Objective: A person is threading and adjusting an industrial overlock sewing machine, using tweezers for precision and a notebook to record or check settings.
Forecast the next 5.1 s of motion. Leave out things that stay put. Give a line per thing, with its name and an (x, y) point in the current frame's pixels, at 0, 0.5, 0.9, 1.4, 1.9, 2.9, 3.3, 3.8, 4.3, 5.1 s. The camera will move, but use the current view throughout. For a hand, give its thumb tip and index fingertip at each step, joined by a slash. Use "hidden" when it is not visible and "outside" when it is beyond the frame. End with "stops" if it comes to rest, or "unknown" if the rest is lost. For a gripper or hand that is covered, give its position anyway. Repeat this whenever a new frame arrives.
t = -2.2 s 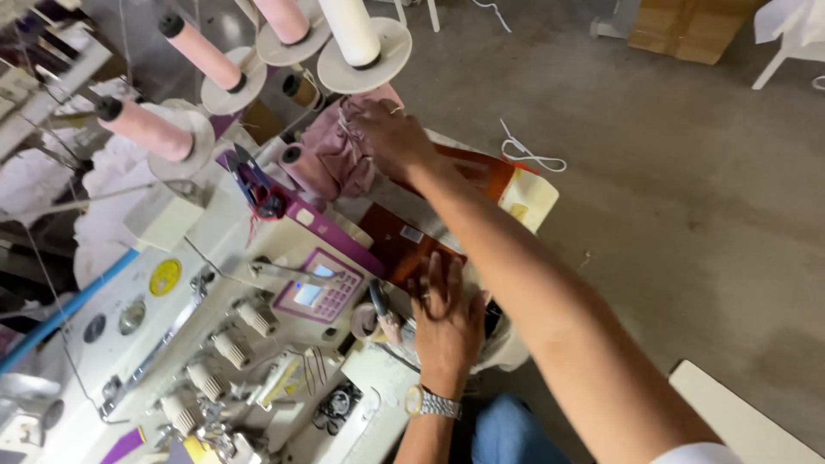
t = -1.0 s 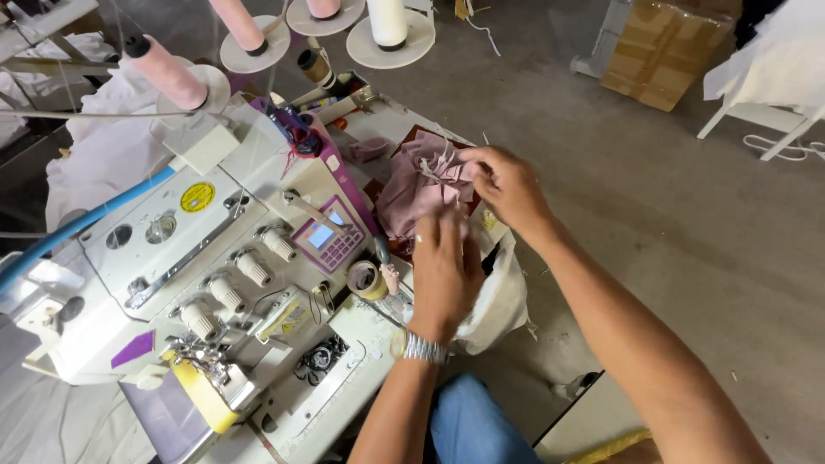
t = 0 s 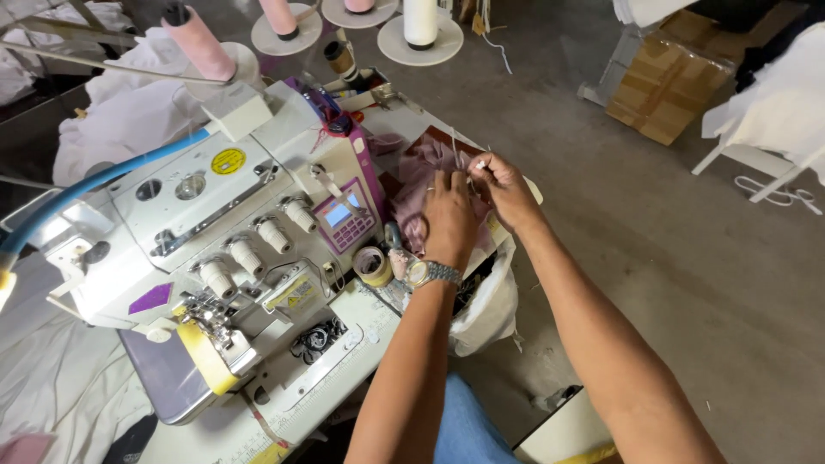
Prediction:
pink fabric bundle: (423, 187) (418, 183) (410, 194) (427, 188) (423, 189) (437, 198) (432, 194) (430, 184) (442, 188) (452, 195)
dark thread snips: (324, 107) (324, 107) (335, 118) (476, 124) (455, 198) (492, 187) (458, 212) (466, 204) (452, 183) (473, 215)
white fabric tie string: (459, 160) (447, 196) (448, 193) (451, 190) (442, 193) (445, 198) (442, 198) (441, 194) (451, 190) (441, 197)
left hand: (481, 202)/(466, 178) (457, 224)/(458, 219) (438, 231)/(459, 209) (457, 203)/(460, 196) (443, 205)/(446, 193) (439, 206)/(439, 207) (441, 201)/(445, 206) (441, 206)/(431, 226) (459, 203)/(447, 199) (437, 198)/(442, 206)
right hand: (472, 166)/(468, 165) (443, 190)/(439, 177) (332, 98)/(351, 117) (459, 144)/(466, 126) (466, 195)/(456, 192) (483, 196)/(478, 190) (456, 231)/(455, 207) (466, 217)/(466, 194) (451, 195)/(455, 168) (468, 220)/(471, 204)

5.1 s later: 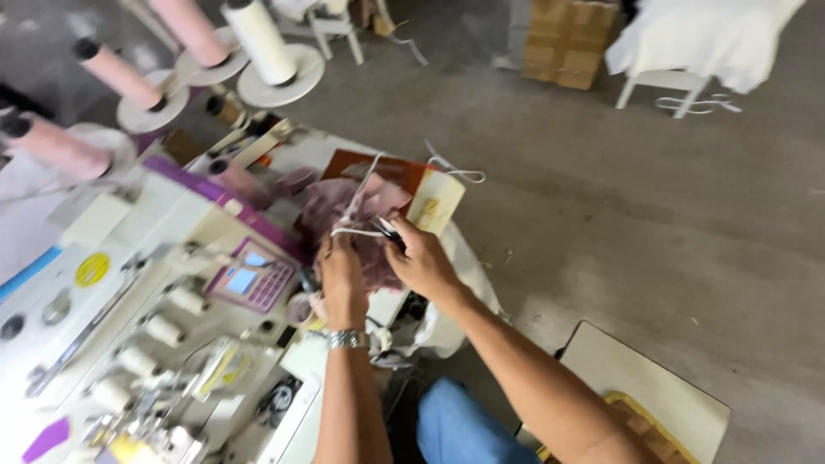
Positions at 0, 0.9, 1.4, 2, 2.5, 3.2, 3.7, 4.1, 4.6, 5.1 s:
pink fabric bundle: (357, 222) (351, 219) (351, 228) (339, 248) (343, 229) (333, 238) (344, 241) stops
dark thread snips: (389, 232) (367, 231) (392, 211) (369, 212) (358, 189) (368, 184) (376, 181) (199, 148) hidden hidden
white fabric tie string: (348, 227) (348, 229) (344, 239) (370, 272) (335, 239) (413, 387) (400, 399) (387, 411) (367, 429) outside
left hand: (341, 230)/(354, 234) (350, 226)/(356, 250) (340, 238)/(356, 238) (366, 300)/(366, 297) (347, 252)/(346, 247) outside unknown
right hand: (381, 241)/(381, 224) (376, 249)/(368, 239) (380, 225)/(382, 223) (354, 229)/(363, 211) (349, 199)/(353, 194) (325, 244)/(326, 194) (374, 189)/(381, 195) (178, 116)/(184, 109) outside (477, 394)/(472, 415)

